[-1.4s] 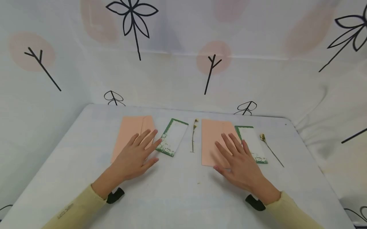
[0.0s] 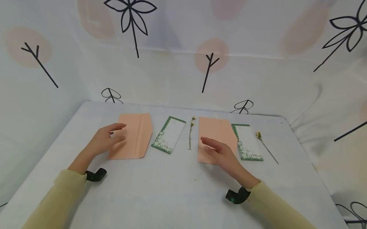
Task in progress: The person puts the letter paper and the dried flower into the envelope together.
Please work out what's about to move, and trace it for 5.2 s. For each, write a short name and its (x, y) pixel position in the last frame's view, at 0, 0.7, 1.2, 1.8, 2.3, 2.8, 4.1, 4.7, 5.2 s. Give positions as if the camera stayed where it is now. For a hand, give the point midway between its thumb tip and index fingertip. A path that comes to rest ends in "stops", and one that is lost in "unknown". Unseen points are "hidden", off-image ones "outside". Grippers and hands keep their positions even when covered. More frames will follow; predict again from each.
left hand: (129, 132) (142, 137) (143, 137) (143, 137) (142, 136) (142, 137) (143, 134) (143, 135) (142, 131)
right hand: (208, 144) (183, 140) (171, 136) (157, 134) (149, 138) (146, 146) (145, 147) unknown

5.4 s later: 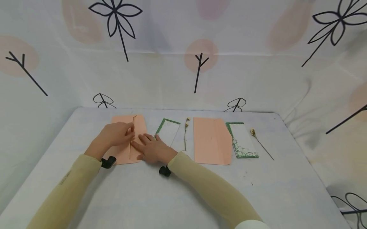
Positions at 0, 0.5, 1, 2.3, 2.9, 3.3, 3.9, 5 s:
dried flower with two buds: (185, 134) (185, 134) (185, 134) (185, 134) (185, 134) (176, 123) stops

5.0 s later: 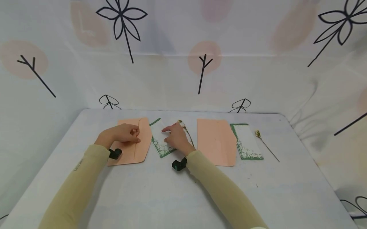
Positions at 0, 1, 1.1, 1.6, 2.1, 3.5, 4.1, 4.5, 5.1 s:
green-bordered letter paper: (164, 137) (164, 136) (165, 136) (167, 137) (167, 136) (151, 137) (148, 137) stops
right hand: (168, 137) (176, 134) (177, 135) (179, 135) (179, 134) (162, 136) (158, 136) (156, 136) (155, 137)

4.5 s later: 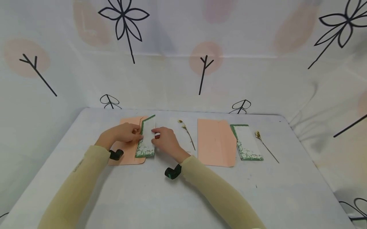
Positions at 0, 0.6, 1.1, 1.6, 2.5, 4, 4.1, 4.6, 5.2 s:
right hand: (157, 136) (155, 137) (154, 138) (153, 138) (150, 139) (149, 140) (149, 140) (152, 141) (157, 139)

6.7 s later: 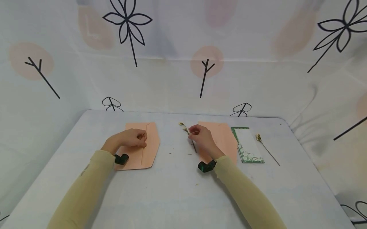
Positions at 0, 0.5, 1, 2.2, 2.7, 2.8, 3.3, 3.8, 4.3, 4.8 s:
dried flower with two buds: (190, 135) (187, 137) (185, 137) (184, 132) (178, 136) (177, 135) (167, 135) (154, 136) (147, 140) (147, 142)
right hand: (194, 134) (191, 137) (191, 138) (190, 133) (182, 134) (180, 134) (171, 134) (158, 136) (152, 140) (152, 142)

